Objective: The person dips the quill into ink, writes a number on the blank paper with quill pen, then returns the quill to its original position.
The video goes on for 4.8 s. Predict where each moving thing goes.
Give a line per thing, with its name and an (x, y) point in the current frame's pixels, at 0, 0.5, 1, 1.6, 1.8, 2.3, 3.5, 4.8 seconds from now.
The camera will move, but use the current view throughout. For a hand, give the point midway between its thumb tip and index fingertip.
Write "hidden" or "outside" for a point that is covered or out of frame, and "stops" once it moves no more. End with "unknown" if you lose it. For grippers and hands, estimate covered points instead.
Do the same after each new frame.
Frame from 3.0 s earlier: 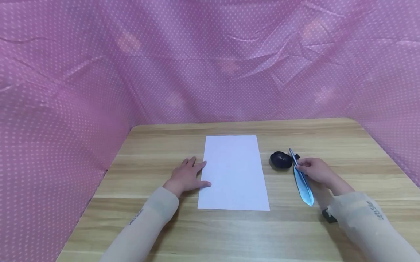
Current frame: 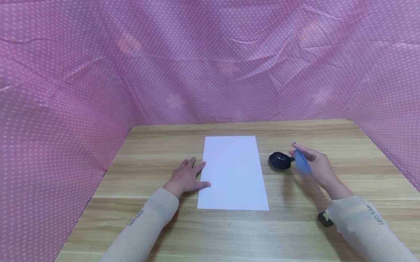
blue feather quill pen: (301, 159) (316, 151) (320, 149) (317, 151) (316, 152) (314, 153) (318, 146) (278, 139)
right hand: (290, 151) (292, 147) (294, 148) (293, 153) (293, 155) (291, 157) (294, 149) (259, 143)

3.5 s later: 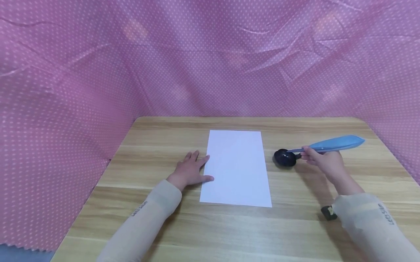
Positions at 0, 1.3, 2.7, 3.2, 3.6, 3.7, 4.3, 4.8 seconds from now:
blue feather quill pen: (326, 146) (285, 137) (270, 140) (264, 142) (261, 145) (260, 145) (257, 151) (257, 154)
right hand: (301, 147) (265, 139) (254, 145) (248, 148) (244, 150) (243, 151) (240, 158) (241, 163)

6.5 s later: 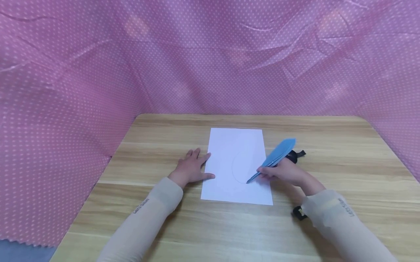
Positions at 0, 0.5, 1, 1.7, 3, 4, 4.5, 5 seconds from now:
blue feather quill pen: (273, 159) (278, 157) (281, 155) (282, 151) (269, 148) (260, 152) stops
right hand: (257, 170) (262, 169) (264, 165) (263, 159) (251, 155) (244, 160) stops

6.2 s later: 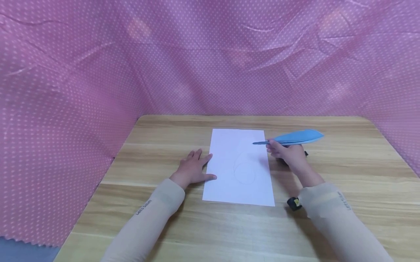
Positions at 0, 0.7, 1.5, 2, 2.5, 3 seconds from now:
blue feather quill pen: (289, 139) (309, 141) (329, 145) (329, 148) (320, 169) (316, 176)
right hand: (266, 141) (285, 138) (304, 140) (304, 146) (305, 160) (307, 166)

